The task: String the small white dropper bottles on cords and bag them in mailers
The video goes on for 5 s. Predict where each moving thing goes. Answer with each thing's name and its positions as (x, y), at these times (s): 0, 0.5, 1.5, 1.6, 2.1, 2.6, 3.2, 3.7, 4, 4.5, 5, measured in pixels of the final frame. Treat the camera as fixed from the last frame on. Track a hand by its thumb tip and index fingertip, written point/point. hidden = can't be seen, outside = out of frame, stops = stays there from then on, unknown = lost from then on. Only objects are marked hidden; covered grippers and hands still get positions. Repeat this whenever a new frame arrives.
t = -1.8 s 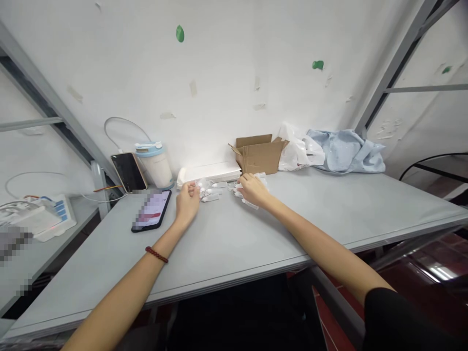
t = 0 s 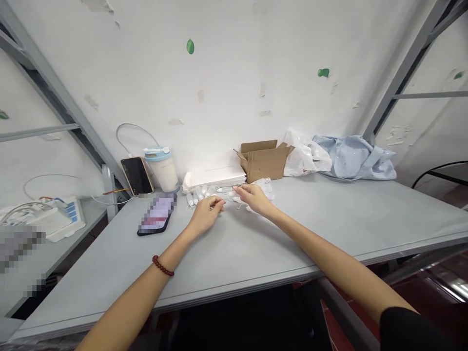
small white dropper bottle: (232, 194) (229, 196) (231, 196) (231, 196) (231, 197) (230, 200) (228, 205) (229, 201) (229, 200) (228, 198) (235, 195)
right hand: (233, 187)/(243, 199) (232, 188)/(244, 199) (233, 188)/(244, 198) (234, 188)/(245, 198) (234, 189)/(246, 198) (233, 192)/(242, 202) (231, 197)/(239, 207) (231, 193)/(240, 204) (232, 191)/(242, 202) (230, 189)/(241, 199) (237, 187)/(248, 196)

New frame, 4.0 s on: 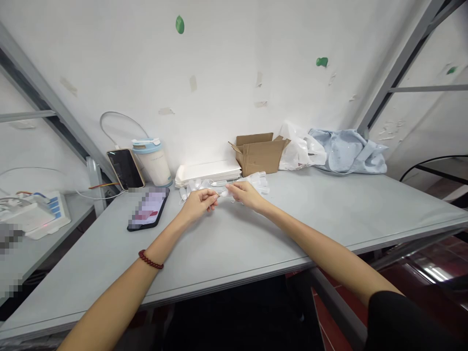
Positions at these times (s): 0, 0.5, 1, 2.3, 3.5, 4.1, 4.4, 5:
left hand: (222, 195)/(218, 201) (221, 194)/(216, 199) (217, 194)/(214, 196) (198, 187)/(199, 195) (220, 198)/(218, 195) (220, 194)/(217, 199) stops
right hand: (226, 185)/(236, 195) (224, 182)/(236, 192) (231, 180)/(243, 189) (236, 195)/(233, 191) (232, 181)/(233, 188) (228, 183)/(232, 192) stops

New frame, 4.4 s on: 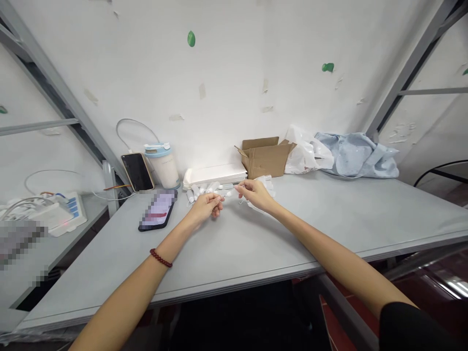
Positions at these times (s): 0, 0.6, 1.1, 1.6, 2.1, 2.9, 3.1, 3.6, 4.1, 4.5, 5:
small white dropper bottle: (229, 193) (228, 194) (228, 193) (228, 193) (226, 196) (226, 202) (226, 200) (224, 203) stops
left hand: (226, 197)/(224, 201) (224, 198)/(223, 202) (224, 196)/(224, 200) (220, 196)/(223, 200) (221, 198)/(223, 202) (223, 200)/(220, 206) (223, 198)/(221, 203) (224, 203)/(219, 208) (224, 204)/(219, 211) (226, 205)/(221, 209) (221, 204)/(217, 208)
right hand: (235, 186)/(239, 195) (235, 187)/(239, 197) (234, 186)/(238, 196) (234, 186)/(237, 195) (233, 191)/(232, 194) (226, 208)/(230, 207) stops

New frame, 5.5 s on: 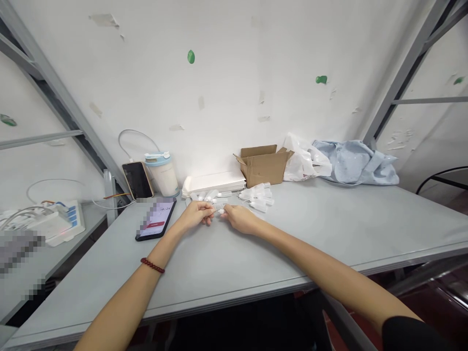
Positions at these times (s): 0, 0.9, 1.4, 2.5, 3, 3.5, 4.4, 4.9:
small white dropper bottle: hidden hidden (248, 212) (234, 212) (232, 213) (231, 212) (226, 209) (228, 208)
left hand: (217, 211)/(214, 214) (198, 195)/(196, 199) (201, 196)/(200, 209) (227, 213)/(225, 221) (227, 212)/(227, 218) (227, 211)/(227, 218) (224, 209)/(219, 216) (226, 211)/(222, 216)
right hand: (223, 215)/(226, 215) (234, 206)/(236, 203) (248, 217)/(253, 212) (237, 216)/(236, 214) (232, 216)/(232, 214) (232, 214)/(232, 214) (229, 213)/(231, 210) (232, 211)/(231, 209)

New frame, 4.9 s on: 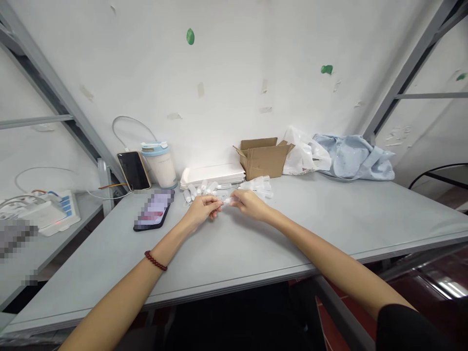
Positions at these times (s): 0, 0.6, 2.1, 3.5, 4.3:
left hand: (226, 202)/(221, 207) (227, 204)/(223, 208) (201, 188)/(201, 191) (217, 196)/(217, 194) (219, 195)/(221, 198)
right hand: (232, 203)/(230, 201) (232, 203)/(229, 203) (249, 195)/(248, 191) (239, 184)/(237, 184) (236, 189)/(232, 186)

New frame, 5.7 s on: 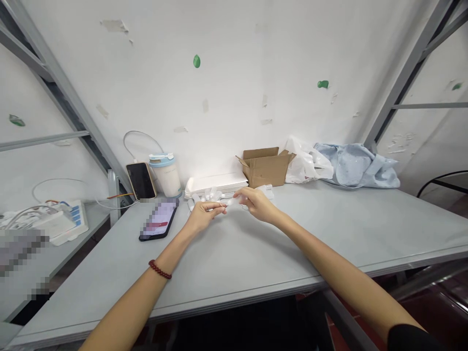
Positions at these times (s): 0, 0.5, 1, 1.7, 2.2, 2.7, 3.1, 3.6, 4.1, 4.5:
small white dropper bottle: hidden hidden hidden hidden hidden (249, 209) (248, 211) (240, 211) (232, 208) (231, 207)
left hand: (226, 208)/(226, 213) (226, 214)/(225, 221) (225, 209)/(225, 205) (216, 205)/(217, 212) (198, 201)/(198, 209) (199, 206)/(199, 210) (199, 209)/(194, 214) (203, 197)/(200, 215) (223, 204)/(221, 210) (224, 206)/(221, 211)
right hand: (242, 200)/(233, 199) (243, 209)/(229, 208) (245, 199)/(237, 195) (243, 202)/(237, 197) (254, 204)/(257, 202) (253, 213)/(253, 208) (253, 217)/(253, 213) (248, 217)/(248, 216) (239, 215)/(236, 211) (238, 213)/(236, 211)

